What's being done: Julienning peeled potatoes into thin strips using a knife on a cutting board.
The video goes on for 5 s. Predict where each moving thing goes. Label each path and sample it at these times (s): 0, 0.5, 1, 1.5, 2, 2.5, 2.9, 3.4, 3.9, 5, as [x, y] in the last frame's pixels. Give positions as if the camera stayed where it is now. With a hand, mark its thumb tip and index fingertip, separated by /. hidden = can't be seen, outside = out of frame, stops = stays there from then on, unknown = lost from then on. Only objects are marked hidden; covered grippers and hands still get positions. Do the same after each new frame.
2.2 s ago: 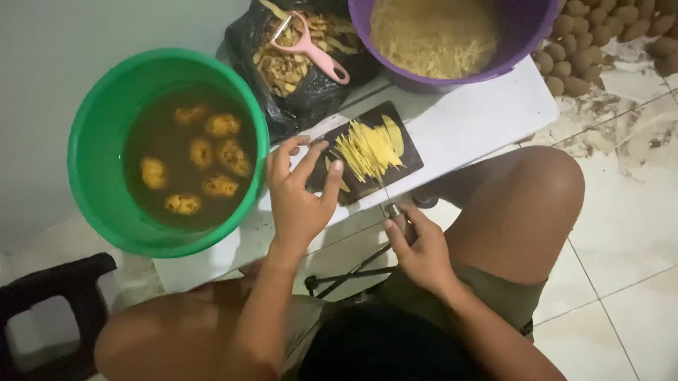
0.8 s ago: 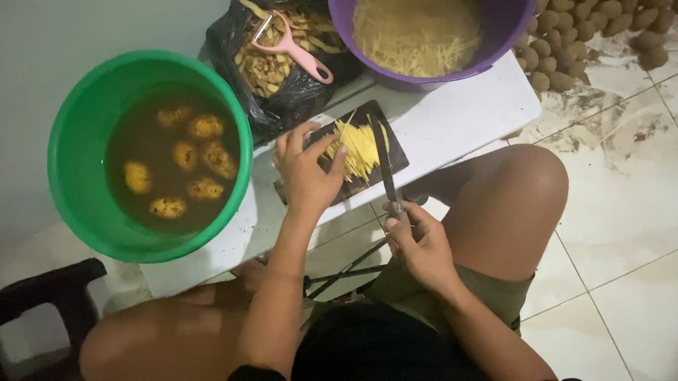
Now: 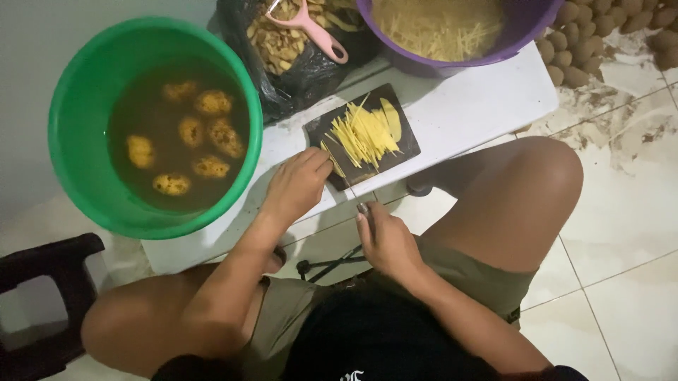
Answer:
right hand: [360, 219]/[365, 210] [360, 218]/[367, 220] [356, 217]/[366, 227] [357, 215]/[366, 224] [356, 215]/[364, 226] [366, 228]/[371, 231] [360, 230]/[368, 234] [359, 230]/[368, 239] [357, 220]/[365, 231] [358, 226]/[364, 235]

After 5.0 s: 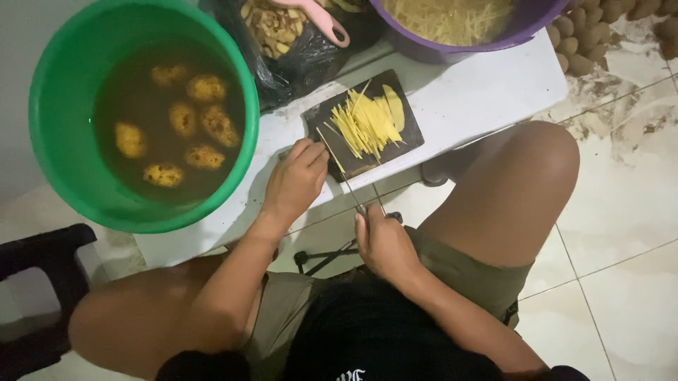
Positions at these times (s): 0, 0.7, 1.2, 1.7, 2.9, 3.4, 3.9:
kitchen knife: [351, 190] [353, 190] [350, 190] [349, 190] [364, 182] [350, 192] [374, 171]
left hand: [324, 161]/[328, 155] [324, 161]/[326, 155] [322, 160]/[324, 154] [322, 160]/[324, 156] [361, 168]/[348, 145] [325, 143]/[324, 129] [330, 135]/[327, 119]
right hand: [359, 219]/[366, 227] [362, 222]/[371, 227] [358, 219]/[367, 230] [356, 214]/[364, 224] [375, 218]/[383, 199] [370, 219]/[369, 217] [388, 201]/[380, 209]

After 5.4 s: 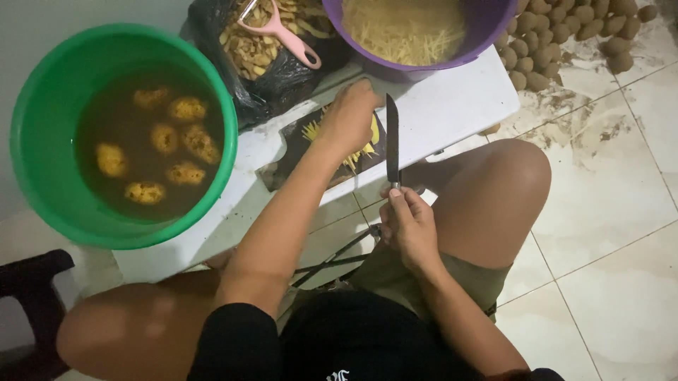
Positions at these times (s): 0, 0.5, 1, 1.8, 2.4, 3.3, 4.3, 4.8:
kitchen knife: [393, 164] [370, 171] [335, 194] [329, 192] [329, 191] [340, 186] [336, 195] [331, 199]
long oval potato slice: [374, 128] [297, 131] [290, 161] [293, 149] [300, 151] [299, 165] stops
left hand: [363, 127]/[374, 111] [296, 133]/[301, 109] [277, 159]/[279, 135] [288, 150]/[283, 132] [293, 154]/[291, 133] [294, 148]/[292, 135] [294, 176]/[298, 156] [299, 176]/[297, 167]
right hand: [393, 192]/[380, 195] [375, 198]/[364, 202] [348, 215]/[348, 212] [344, 216]/[345, 213] [346, 217]/[340, 226] [354, 213]/[353, 223] [350, 222]/[351, 223] [344, 226]/[348, 220]

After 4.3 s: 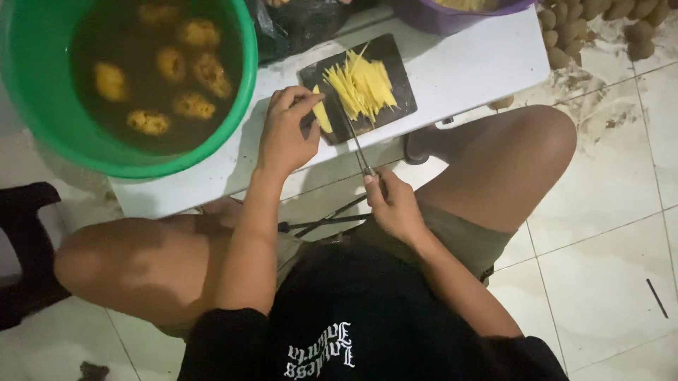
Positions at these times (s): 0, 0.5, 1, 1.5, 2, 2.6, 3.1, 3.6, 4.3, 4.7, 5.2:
kitchen knife: [357, 147] [351, 151] [343, 148] [340, 146] [340, 144] [340, 144] [339, 141] [339, 141] [343, 143] [344, 142] [341, 147]
left hand: [315, 122]/[322, 101] [320, 123]/[318, 114] [316, 119]/[325, 116] stops
right hand: [370, 176]/[368, 178] [363, 179]/[365, 175] [352, 175]/[355, 172] [347, 174]/[350, 178] [346, 173]/[352, 180] [344, 174]/[353, 185] [343, 168]/[350, 181] [343, 169]/[350, 180] [353, 179]/[357, 184] [352, 176]/[356, 180] [346, 178]/[352, 185]

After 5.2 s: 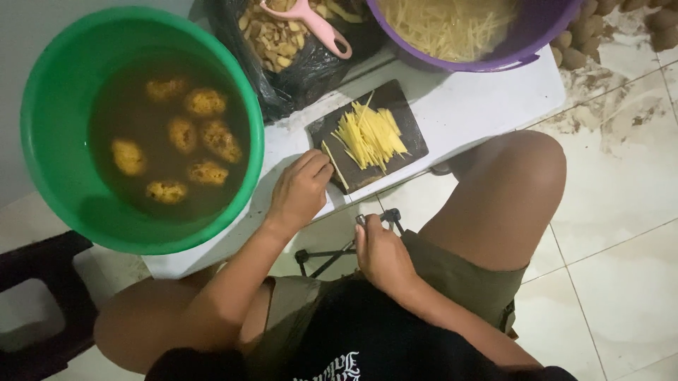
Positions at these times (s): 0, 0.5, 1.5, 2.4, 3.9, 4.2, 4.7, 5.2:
kitchen knife: [351, 198] [348, 194] [353, 196] [350, 198] [372, 178] [380, 174] [351, 192] [352, 194]
left hand: [323, 171]/[330, 170] [322, 173]/[331, 170] [323, 170]/[329, 171] [322, 170]/[331, 167] [378, 187]/[368, 153] [340, 161]/[337, 153] [326, 170]/[323, 169] [329, 169]/[328, 167]
right hand: [358, 231]/[365, 234] [352, 223]/[362, 228] [361, 230]/[367, 234] [355, 229]/[363, 234] [378, 215]/[390, 206] [384, 211]/[385, 203] [363, 223]/[360, 220] [365, 221]/[361, 220]

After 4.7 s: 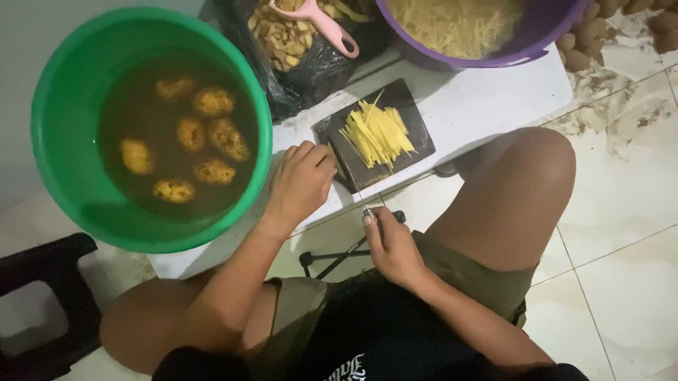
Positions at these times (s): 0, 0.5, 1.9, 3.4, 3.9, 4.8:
kitchen knife: [358, 192] [359, 193] [361, 196] [359, 193] [371, 182] [357, 195]
right hand: [371, 221]/[367, 219] [373, 220]/[369, 219] [375, 222]/[372, 224] [368, 224]/[370, 231] [381, 217]/[380, 224] [367, 226]/[368, 229]

